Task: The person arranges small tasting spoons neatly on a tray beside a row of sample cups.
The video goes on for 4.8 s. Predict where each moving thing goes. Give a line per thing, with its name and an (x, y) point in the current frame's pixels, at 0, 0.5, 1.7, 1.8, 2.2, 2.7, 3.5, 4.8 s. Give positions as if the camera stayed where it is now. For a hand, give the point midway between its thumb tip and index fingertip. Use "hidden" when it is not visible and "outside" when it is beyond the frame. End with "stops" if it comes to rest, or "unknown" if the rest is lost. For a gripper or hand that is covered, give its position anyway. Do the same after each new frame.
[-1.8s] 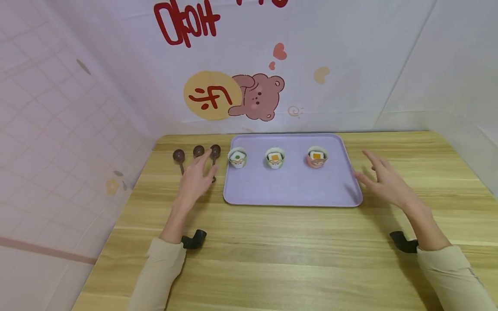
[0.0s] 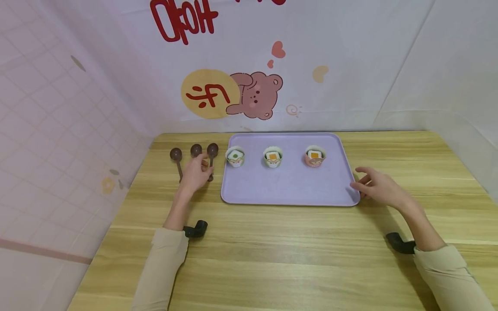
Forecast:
small brown spoon: (212, 159) (212, 159) (215, 159) (215, 158) (214, 156) (216, 150) (222, 147) (233, 147)
left hand: (210, 163) (210, 165) (214, 170) (214, 170) (213, 166) (216, 162) (222, 160) (235, 160)

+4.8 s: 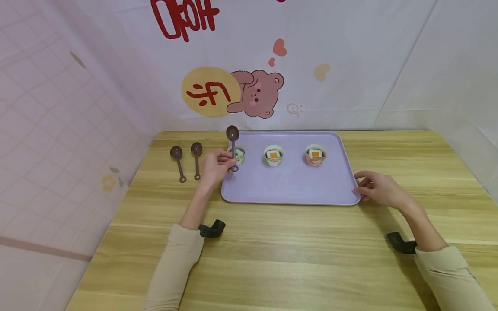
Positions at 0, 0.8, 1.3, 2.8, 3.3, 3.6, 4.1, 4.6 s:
small brown spoon: (233, 145) (242, 147) (247, 148) (256, 154) stops
left hand: (235, 159) (243, 159) (248, 160) (256, 165) stops

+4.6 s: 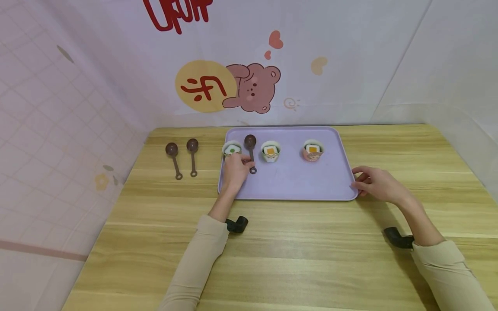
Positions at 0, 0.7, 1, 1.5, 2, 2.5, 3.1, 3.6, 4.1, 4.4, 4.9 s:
left hand: (254, 161) (254, 160) (255, 160) (260, 157) (259, 155) (251, 147) (234, 138) (223, 134) (213, 135) (208, 137) (200, 140)

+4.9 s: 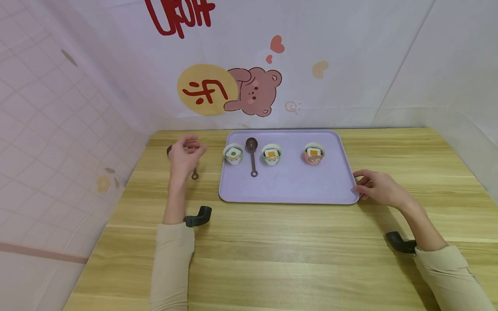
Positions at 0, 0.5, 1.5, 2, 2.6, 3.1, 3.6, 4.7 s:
small brown spoon: (195, 167) (195, 167) (195, 167) (195, 167) (197, 156) (197, 155) (199, 153) (202, 141)
left hand: (201, 142) (195, 148) (191, 158) (192, 162) (193, 166) (196, 167) (196, 164) (198, 153)

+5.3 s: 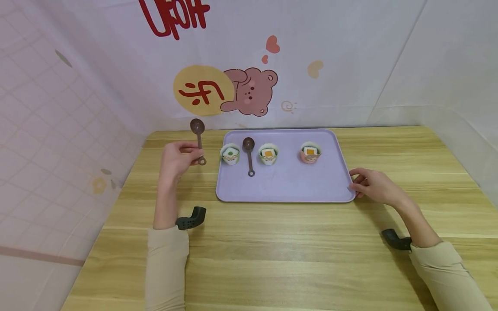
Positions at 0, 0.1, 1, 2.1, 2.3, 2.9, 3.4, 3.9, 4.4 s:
small brown spoon: (199, 139) (200, 138) (218, 139) (240, 137) (243, 137) (250, 137) (257, 139) (265, 140) (272, 142)
left hand: (201, 149) (202, 148) (218, 150) (242, 148) (245, 147) (251, 148) (259, 149) (268, 150) (274, 151)

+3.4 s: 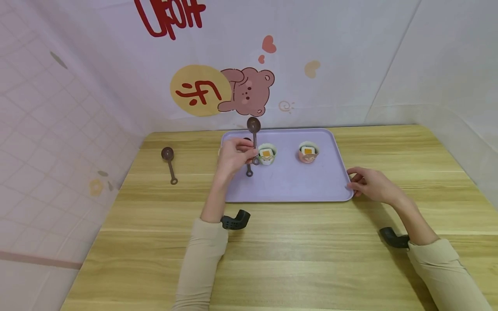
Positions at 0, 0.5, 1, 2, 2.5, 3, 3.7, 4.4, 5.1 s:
small brown spoon: (254, 138) (262, 139) (269, 141) (279, 145) (282, 146) (287, 148) (290, 150) stops
left hand: (256, 149) (265, 149) (271, 150) (282, 154) (286, 155) (290, 156) (292, 158) (295, 162) (294, 162)

